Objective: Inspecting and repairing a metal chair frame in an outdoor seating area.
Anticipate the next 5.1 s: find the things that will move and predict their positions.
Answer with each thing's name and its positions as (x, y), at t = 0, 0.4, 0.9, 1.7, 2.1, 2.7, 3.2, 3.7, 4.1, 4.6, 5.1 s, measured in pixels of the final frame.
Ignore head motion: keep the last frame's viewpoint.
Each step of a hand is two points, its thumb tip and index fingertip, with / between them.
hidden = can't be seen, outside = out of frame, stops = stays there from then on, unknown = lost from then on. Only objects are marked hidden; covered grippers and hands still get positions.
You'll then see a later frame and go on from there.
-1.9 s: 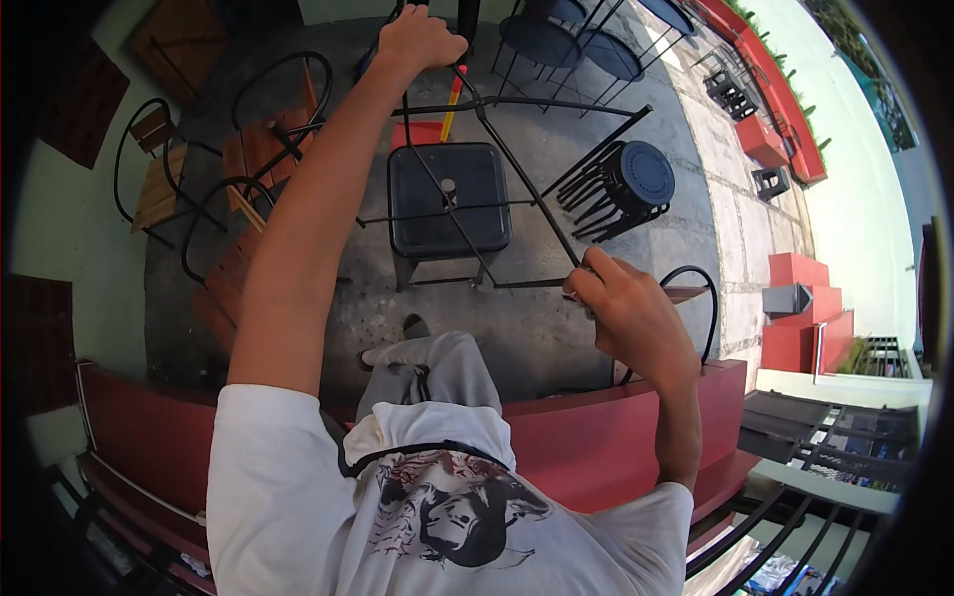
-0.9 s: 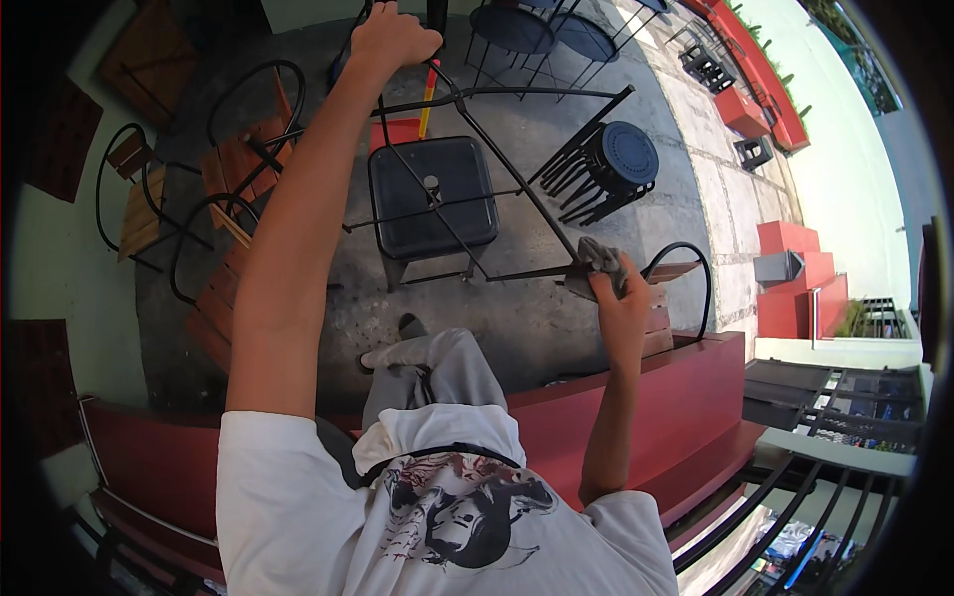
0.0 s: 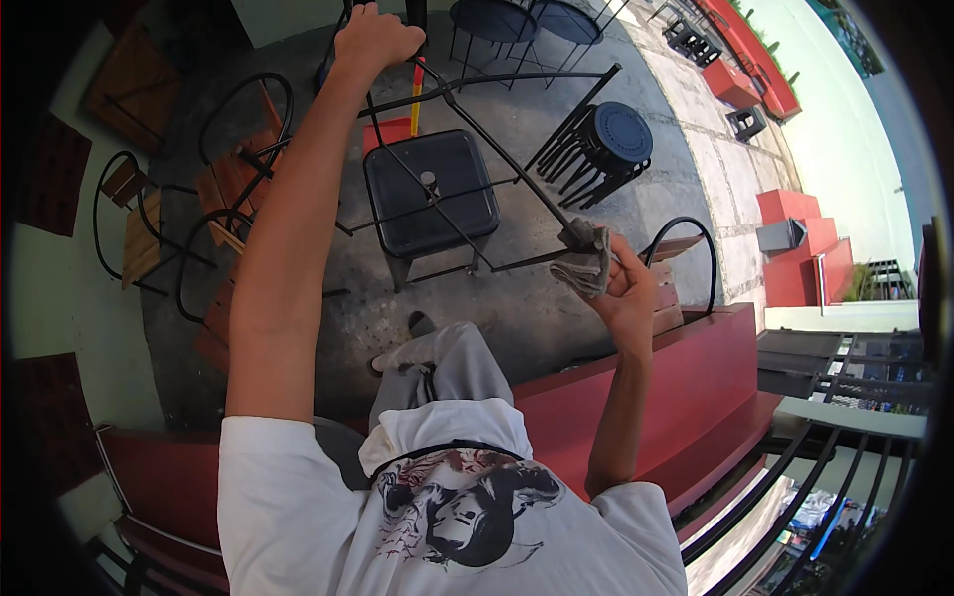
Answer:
black metal cross-braced frame: (441, 146) (439, 147) (436, 150) (412, 157) (409, 158) (397, 163) (406, 152) (420, 156) (433, 163) (435, 163) (414, 148)
gray cleaning rag: (584, 256) (582, 252) (541, 266) (487, 276) (489, 273) (476, 273) (487, 287) (503, 258) (466, 296) (583, 181) (516, 218)
left hand: (401, 30)/(393, 25) (408, 36)/(390, 40) (394, 38)/(380, 42) (366, 21)/(370, 17) (362, 19)/(364, 15) (366, 19)/(358, 21) (368, 31)/(370, 28) (383, 44)/(336, 39) (458, 147)/(424, 101) (444, 173)/(439, 163) (367, 140)/(358, 160)
right hand: (570, 285)/(591, 223) (542, 233)/(560, 226) (514, 251)/(519, 254) (475, 266)/(482, 264) (476, 280)/(482, 266) (465, 273)/(469, 271) (478, 289)/(484, 282) (485, 256)/(488, 255) (448, 298)/(450, 296) (572, 168)/(569, 168) (495, 224)/(490, 217)

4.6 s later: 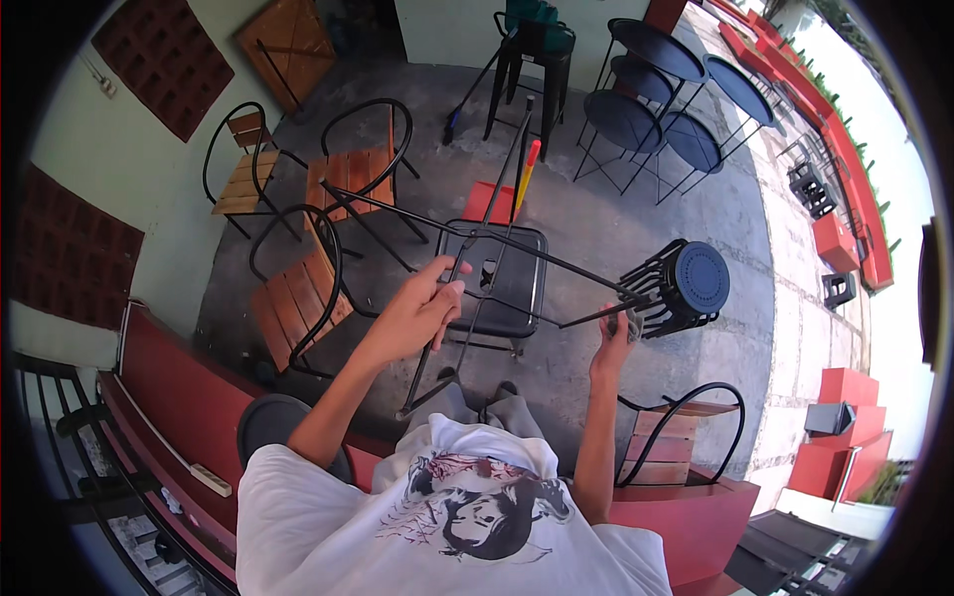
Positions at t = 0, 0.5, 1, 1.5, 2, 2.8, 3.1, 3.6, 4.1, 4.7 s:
black metal cross-braced frame: (481, 265) (461, 250) (476, 243) (478, 263) (471, 269) (442, 266) (431, 275) (463, 272) (468, 270) (474, 266)
gray cleaning rag: (623, 323) (536, 339) (519, 345) (523, 350) (514, 273) (474, 248) (460, 287) (435, 361) (452, 409) (405, 388)
left hand: (461, 290)/(467, 276) (414, 236)/(405, 247) (430, 197)/(413, 198) (460, 187)/(447, 197) (465, 196)/(454, 209) (452, 198)/(444, 213) (447, 201)/(438, 218) (467, 189)/(456, 210) (471, 185)/(457, 208) (473, 178)/(464, 192)
right hand: (618, 308)/(617, 306) (514, 338)/(514, 329) (496, 342)/(496, 336) (496, 353)/(507, 343) (516, 284)/(504, 244) (487, 261)/(485, 233) (473, 301)/(456, 266) (452, 372)/(426, 343) (455, 423)/(445, 394) (417, 413)/(405, 373)

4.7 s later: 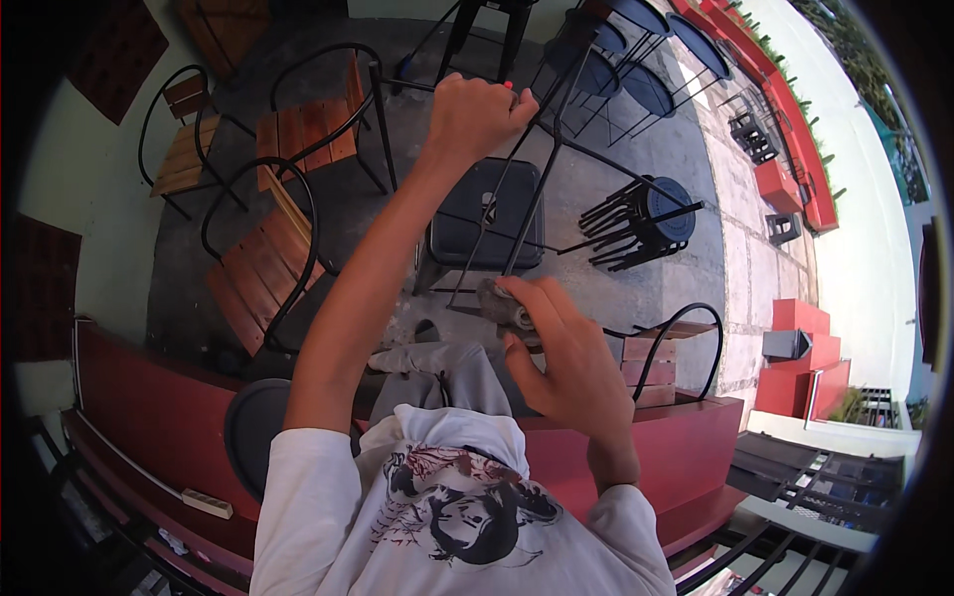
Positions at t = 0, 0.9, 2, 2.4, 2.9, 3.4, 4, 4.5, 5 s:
gray cleaning rag: (507, 310) (504, 313) (558, 209) (522, 156) (524, 165) (526, 146) (526, 206) (547, 297) (527, 310)
left hand: (527, 93)/(504, 110) (509, 86)/(475, 112) (513, 92)/(490, 110) (504, 95)/(480, 111) (507, 94)/(476, 115) (496, 95)/(467, 119) (513, 95)/(483, 117) stops
right hand: (524, 338)/(506, 292) (513, 348)/(500, 330) (562, 201)/(561, 176) (536, 153)/(517, 131) (526, 167)/(523, 139) (526, 147)/(538, 130) (533, 207)/(540, 178) (534, 305)/(540, 277) (531, 320)/(535, 274)

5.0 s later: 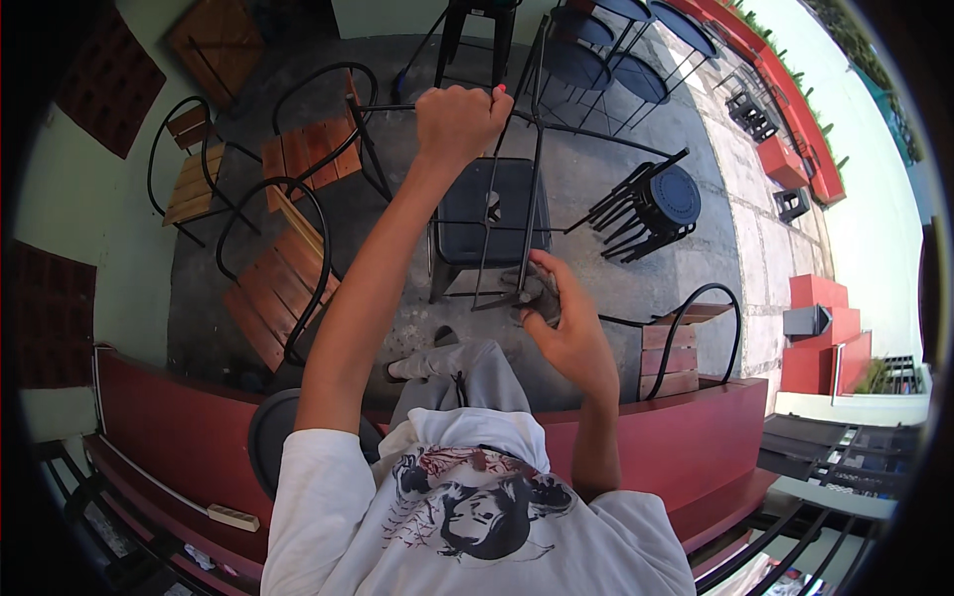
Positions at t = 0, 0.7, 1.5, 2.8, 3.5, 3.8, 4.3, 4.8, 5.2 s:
black metal cross-braced frame: (514, 176) (511, 178) (483, 179) (526, 166) (521, 175) (517, 178) (537, 174) (521, 175) (508, 137)
gray cleaning rag: (532, 292) (502, 300) (506, 306) (475, 318) (468, 319) (453, 316) (541, 353) (620, 198) (576, 231)
left hand: (498, 89)/(475, 114) (500, 91)/(481, 119) (506, 88)/(486, 118) (473, 83)/(458, 105) (460, 78)/(445, 105) (458, 88)/(443, 115) (481, 211)/(470, 180) (458, 294)/(457, 340) (382, 191)/(392, 234)
right hand: (537, 302)/(536, 255) (501, 332)/(503, 262) (479, 288)/(484, 305) (466, 323)/(470, 308) (454, 317)/(460, 321) (443, 316)/(449, 318) (533, 346)/(531, 345) (642, 181)/(628, 176) (574, 221)/(562, 220)

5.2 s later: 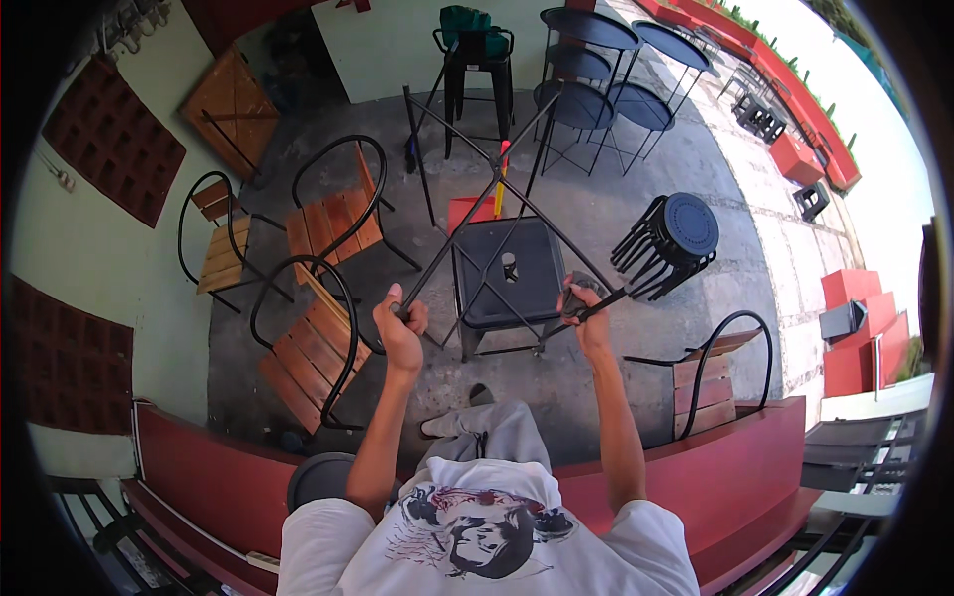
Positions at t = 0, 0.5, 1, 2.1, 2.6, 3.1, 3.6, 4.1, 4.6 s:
black metal cross-braced frame: (492, 222) (503, 234) (505, 237) (488, 238) (491, 238) (505, 238) stops
gray cleaning rag: (580, 294) (541, 344) (577, 214) (539, 196) (537, 201) (551, 297) (525, 248) (508, 223) (561, 340)
left hand: (384, 286)/(398, 323) (333, 204)/(350, 228) (341, 209)/(355, 231) (350, 206)/(375, 213) (351, 206)/(371, 230) (349, 208)/(372, 225) (343, 206)/(362, 232) (340, 207)/(362, 232) (337, 212)/(360, 234)
right hand: (577, 284)/(565, 284) (530, 334)/(526, 330) (562, 219)/(570, 194) (559, 195)/(535, 179) (563, 199)/(535, 184) (583, 289)/(535, 274) (550, 251)/(514, 229) (510, 232)/(506, 219) (557, 349)/(549, 344)

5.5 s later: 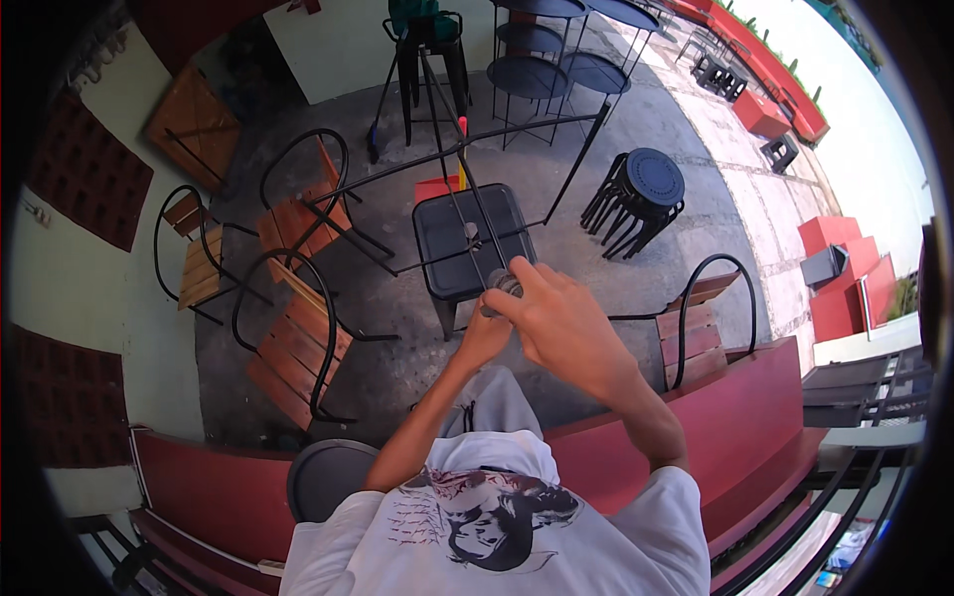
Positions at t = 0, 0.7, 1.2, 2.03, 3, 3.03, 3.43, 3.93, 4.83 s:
black metal cross-braced frame: (467, 197) (505, 198) (495, 189) (486, 186) (471, 191) (472, 191) (464, 195) (462, 200) (454, 194)
gray cleaning rag: (501, 289) (571, 257) (522, 287) (475, 297) (544, 282) (544, 283) (510, 308) (492, 320) (491, 330)
left hand: (526, 308)/(523, 298) (498, 275)/(511, 307) (471, 219)/(471, 215) (513, 160)/(526, 138) (483, 153)/(485, 149) (483, 152)/(486, 147) (472, 148)/(482, 139) (462, 147)/(476, 135) (465, 161)/(477, 150)
right hand: (525, 313)/(499, 294) (560, 246)/(549, 241) (515, 282)/(517, 264) (461, 323)/(474, 262) (500, 271)/(515, 290) (502, 271)/(515, 290) (493, 301)/(499, 302) (480, 319)/(488, 315) (480, 330)/(483, 328)

